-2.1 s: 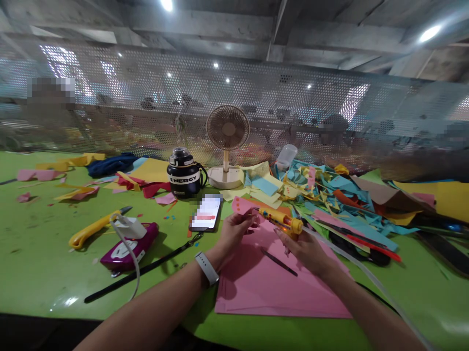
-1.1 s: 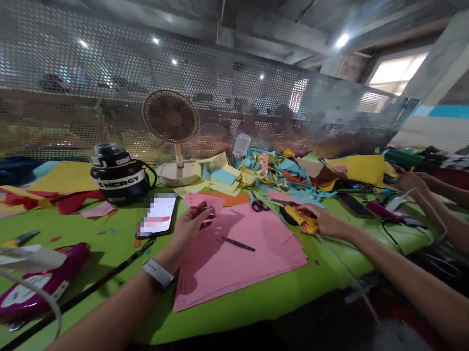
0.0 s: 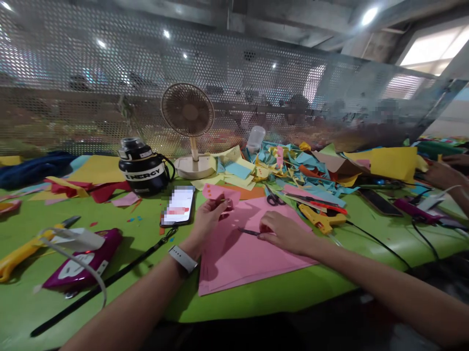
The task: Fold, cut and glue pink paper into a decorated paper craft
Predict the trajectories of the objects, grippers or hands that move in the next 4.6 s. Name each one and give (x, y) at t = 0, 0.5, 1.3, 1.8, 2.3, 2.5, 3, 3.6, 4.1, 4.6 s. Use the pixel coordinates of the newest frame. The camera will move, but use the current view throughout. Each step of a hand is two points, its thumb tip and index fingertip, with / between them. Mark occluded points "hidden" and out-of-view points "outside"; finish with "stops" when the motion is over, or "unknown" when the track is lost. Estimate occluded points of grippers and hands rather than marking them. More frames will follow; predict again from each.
yellow hot glue gun: (319, 219) (319, 219) (319, 219) (319, 219) (319, 219) (319, 219) (307, 181) (253, 176) (251, 177) (254, 175)
black tweezers: (251, 232) (252, 207) (248, 193) (247, 181) (246, 222) stops
small folded pink paper piece: (226, 202) (213, 195) (204, 192) (207, 193) (209, 195) (208, 194) (210, 196) (214, 198) stops
left hand: (233, 200)/(228, 201) (220, 191)/(213, 192) (211, 188)/(204, 189) (215, 191)/(207, 192) (214, 191)/(208, 192) (216, 191)/(209, 192) (218, 193)/(212, 193) (221, 195)/(215, 197) stops
right hand: (258, 239)/(261, 234) (261, 210)/(257, 210) (238, 194)/(243, 203) (239, 177)/(239, 182) (287, 218)/(263, 204) (334, 222)/(312, 209) (308, 195)/(308, 196) (248, 185)/(253, 188) (249, 187)/(253, 190) (252, 183)/(255, 187)

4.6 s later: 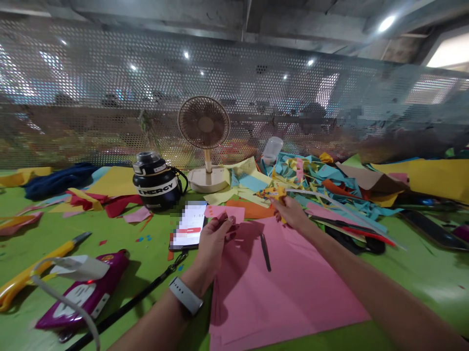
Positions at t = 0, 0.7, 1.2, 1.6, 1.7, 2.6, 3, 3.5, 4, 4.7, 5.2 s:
yellow hot glue gun: (276, 195) (266, 201) (267, 200) (268, 195) (266, 197) (258, 204) (259, 204) (272, 193) (343, 242) (367, 262) (367, 262)
small folded pink paper piece: (229, 220) (224, 219) (224, 219) (226, 218) (226, 219) (235, 214) (235, 214) (233, 214) (233, 220) (243, 218) (242, 214)
left hand: (238, 218)/(230, 217) (231, 215)/(222, 215) (231, 216)/(222, 215) (231, 215)/(224, 215) (232, 214)/(224, 215) (238, 215)/(233, 217) (238, 214)/(233, 217) (239, 214)/(235, 218) (240, 217)/(236, 218) (250, 222)/(246, 219) (248, 220)/(247, 221)
right hand: (269, 200)/(273, 205) (263, 208)/(269, 213) (264, 206)/(269, 211) (264, 201)/(269, 210) (262, 205)/(267, 214) (259, 213)/(266, 222) (259, 214)/(266, 223) (270, 205)/(272, 208) (356, 250)/(340, 230) (350, 230)/(335, 222) (245, 210)/(245, 215)

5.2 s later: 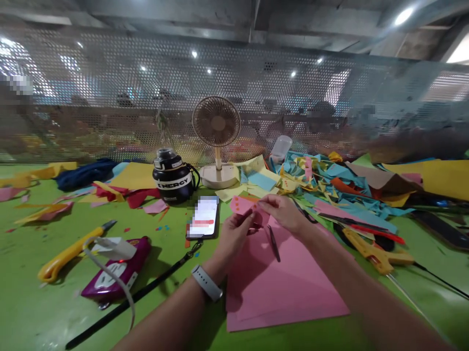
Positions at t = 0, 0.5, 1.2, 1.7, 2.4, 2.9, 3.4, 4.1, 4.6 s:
left hand: (261, 213)/(258, 214) (258, 212)/(251, 206) (256, 212)/(247, 206) (256, 212)/(248, 206) (262, 218)/(249, 206) (259, 217)/(247, 206) (252, 210)/(244, 205) (246, 207)/(232, 195) (262, 218)/(258, 222)
right hand: (257, 204)/(256, 209) (261, 206)/(260, 212) (258, 207)/(259, 213) (256, 208)/(258, 213) (253, 206)/(260, 216) (276, 186)/(275, 200) (259, 206)/(264, 212) (261, 204)/(267, 211) (264, 200)/(267, 207)

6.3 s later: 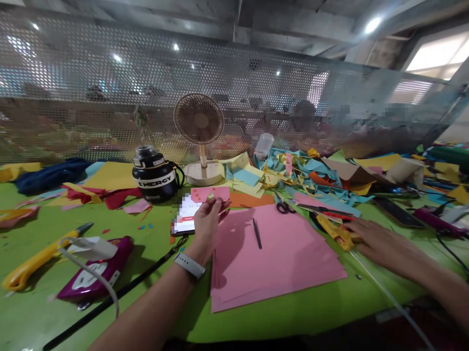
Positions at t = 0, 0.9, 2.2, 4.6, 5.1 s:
yellow hot glue gun: (337, 232) (330, 212) hidden (261, 206) (262, 207)
small folded pink paper piece: (219, 203) (225, 203) (230, 201) stops
left hand: (223, 198)/(219, 200) (232, 199)/(228, 203) (238, 202)/(234, 205) stops
right hand: (355, 237)/(339, 229) (324, 224)/(315, 211) unknown

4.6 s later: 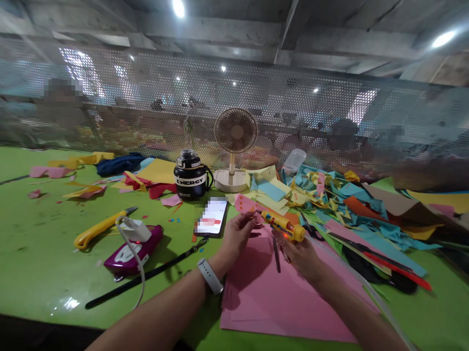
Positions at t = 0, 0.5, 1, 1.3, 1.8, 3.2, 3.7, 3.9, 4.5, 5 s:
yellow hot glue gun: (284, 225) (285, 227) (303, 226) (319, 249) (379, 277) (278, 208) (284, 203) (280, 206) (273, 207) (272, 207)
small folded pink paper piece: (254, 214) (254, 215) (252, 217) (248, 217) (249, 217) (242, 214) stops
left hand: (262, 217)/(257, 217) (262, 217)/(259, 218) (261, 217)/(256, 219) (256, 218)/(252, 219) (252, 218)/(252, 217) (246, 212)/(242, 212) (246, 211)/(242, 213) (246, 211)/(242, 212) (244, 213)/(242, 212) (243, 213)/(241, 212)
right hand: (283, 243)/(266, 235) (280, 243)/(266, 235) (288, 231)/(289, 237) (312, 260)/(319, 249) (395, 290)/(372, 269) (273, 212)/(277, 217) (277, 208)/(281, 215) (273, 211)/(277, 217) (271, 213)/(275, 216) (267, 214)/(271, 216)

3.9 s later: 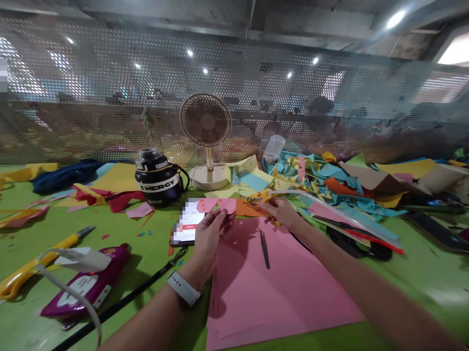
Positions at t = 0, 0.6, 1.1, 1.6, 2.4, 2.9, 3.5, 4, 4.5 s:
yellow hot glue gun: (263, 198) (256, 200) (255, 200) (258, 196) (252, 191) (253, 190) (273, 201) (270, 207) (270, 208)
small folded pink paper piece: (222, 212) (222, 211) (222, 212) (221, 211) (219, 211) (219, 210) (230, 213) (237, 215) (239, 217)
left hand: (227, 210)/(223, 212) (225, 212)/(223, 211) (224, 212)/(222, 211) (223, 211)/(221, 211) (224, 210)/(220, 210) (224, 210)/(220, 211) (238, 212)/(234, 216) (244, 215)/(242, 219) (243, 215)/(242, 217)
right hand: (257, 204)/(262, 209) (255, 206)/(259, 209) (251, 208)/(255, 210) (255, 202)/(258, 207) (247, 198)/(254, 201) (249, 194)/(257, 198) (274, 210)/(278, 216) (272, 218)/(273, 223) (272, 218)/(274, 225)

